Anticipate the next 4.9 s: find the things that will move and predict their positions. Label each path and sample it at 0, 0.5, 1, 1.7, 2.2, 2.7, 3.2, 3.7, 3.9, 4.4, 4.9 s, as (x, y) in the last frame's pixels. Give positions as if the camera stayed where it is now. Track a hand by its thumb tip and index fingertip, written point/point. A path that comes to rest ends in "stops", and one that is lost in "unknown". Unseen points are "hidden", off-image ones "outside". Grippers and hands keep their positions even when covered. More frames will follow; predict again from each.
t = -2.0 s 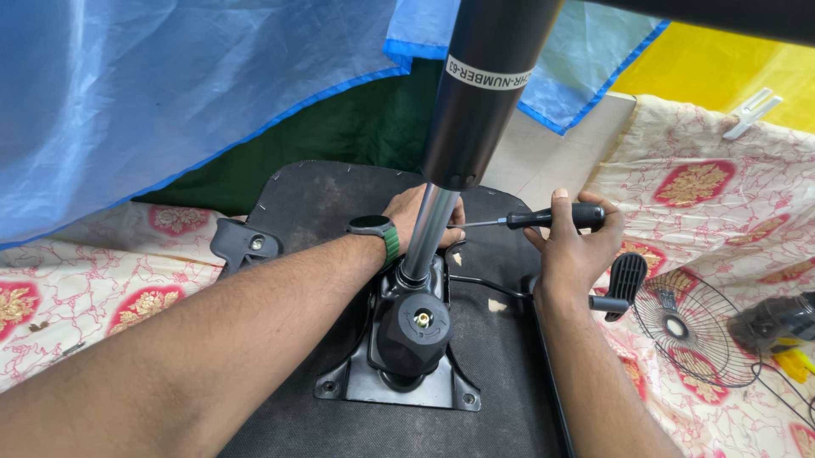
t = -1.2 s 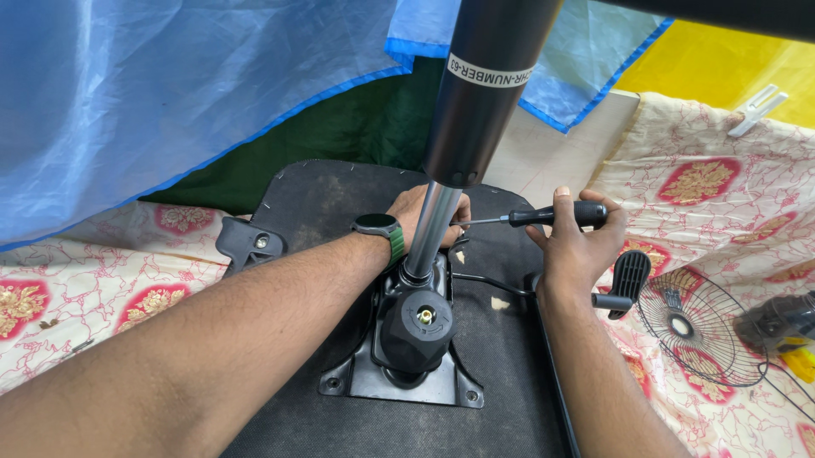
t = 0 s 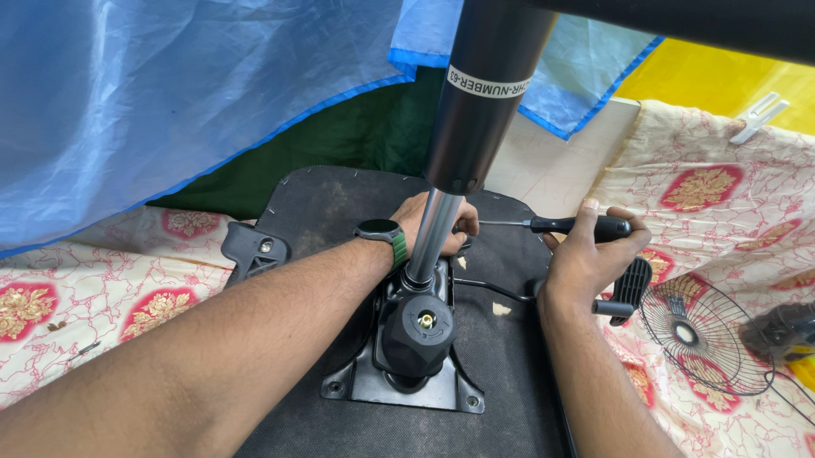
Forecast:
right hand: (589, 202)/(615, 210) (586, 202)/(611, 209) (583, 202)/(607, 209) (578, 202)/(603, 207) stops

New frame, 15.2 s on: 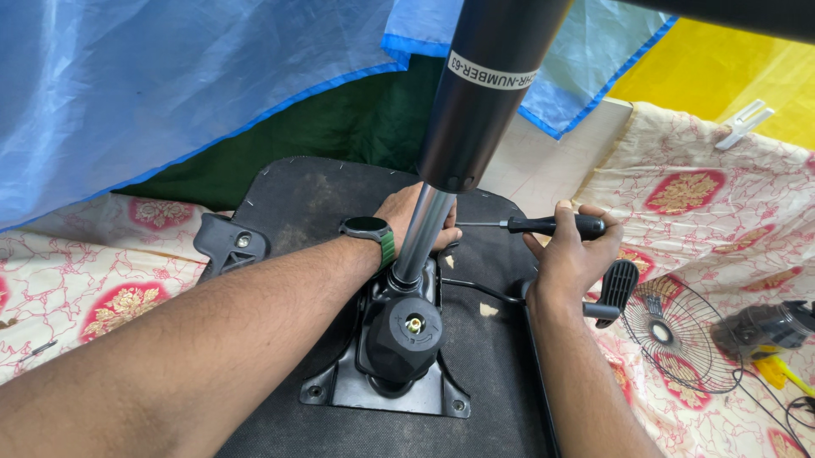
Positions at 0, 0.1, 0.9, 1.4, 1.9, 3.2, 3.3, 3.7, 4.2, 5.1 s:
black-handled screwdriver: (527, 225) (527, 225) (529, 226) (526, 224) (541, 225) (543, 231) (543, 230) (543, 229) (542, 231) (515, 193)
right hand: (562, 204)/(584, 208) (563, 204)/(585, 209) (565, 205)/(588, 209) (563, 205)/(586, 209) (587, 206)/(608, 215) (594, 198)/(613, 212) (591, 198)/(609, 211) (581, 198)/(615, 202) (575, 206)/(627, 206) (526, 164)/(588, 143)

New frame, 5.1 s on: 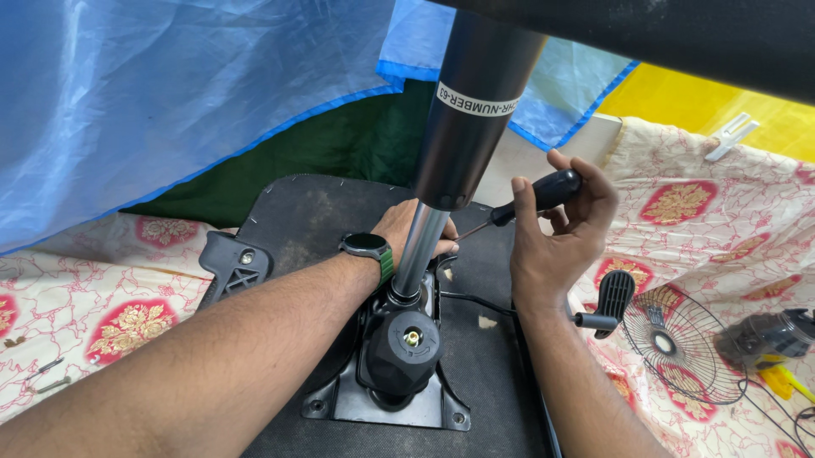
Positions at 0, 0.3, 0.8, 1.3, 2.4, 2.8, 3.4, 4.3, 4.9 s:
black-handled screwdriver: (508, 211) (499, 208) (504, 198) (497, 196) (502, 190) (502, 186) (515, 190) stops
right hand: (518, 184)/(576, 163) (501, 181)/(562, 151) (493, 187)/(561, 161) (486, 186)/(545, 155) (483, 188)/(532, 160) (484, 189)/(546, 152) (509, 190)/(561, 153) stops

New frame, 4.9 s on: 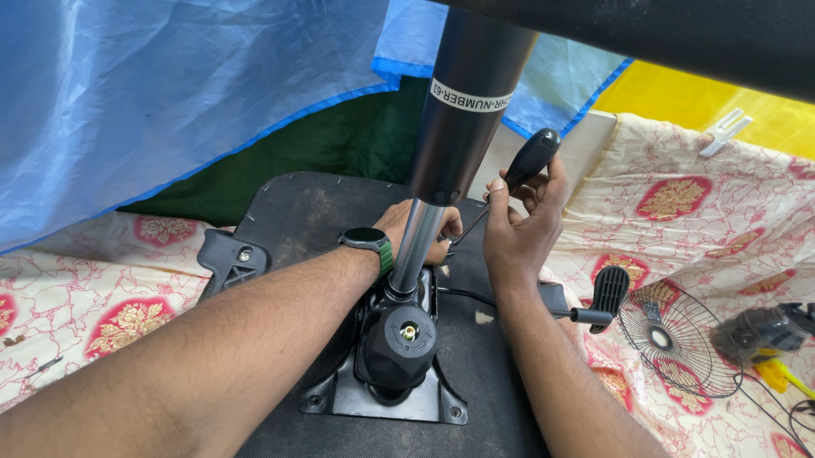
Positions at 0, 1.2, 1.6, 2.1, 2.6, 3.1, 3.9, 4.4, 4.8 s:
black-handled screwdriver: (508, 182) (500, 199) (467, 230) stops
left hand: (440, 249)/(451, 234) (445, 244)/(444, 241) (422, 219)/(418, 229) (429, 235)/(424, 235) (429, 233)/(424, 235) (431, 240)/(428, 235) stops
right hand: (499, 183)/(549, 148) (487, 185)/(508, 168) (440, 236)/(457, 232) (432, 241)/(447, 236) (442, 243)/(447, 235) (437, 243)/(450, 235) (442, 242)/(448, 231) (439, 240)/(451, 232) (440, 236)/(444, 228)

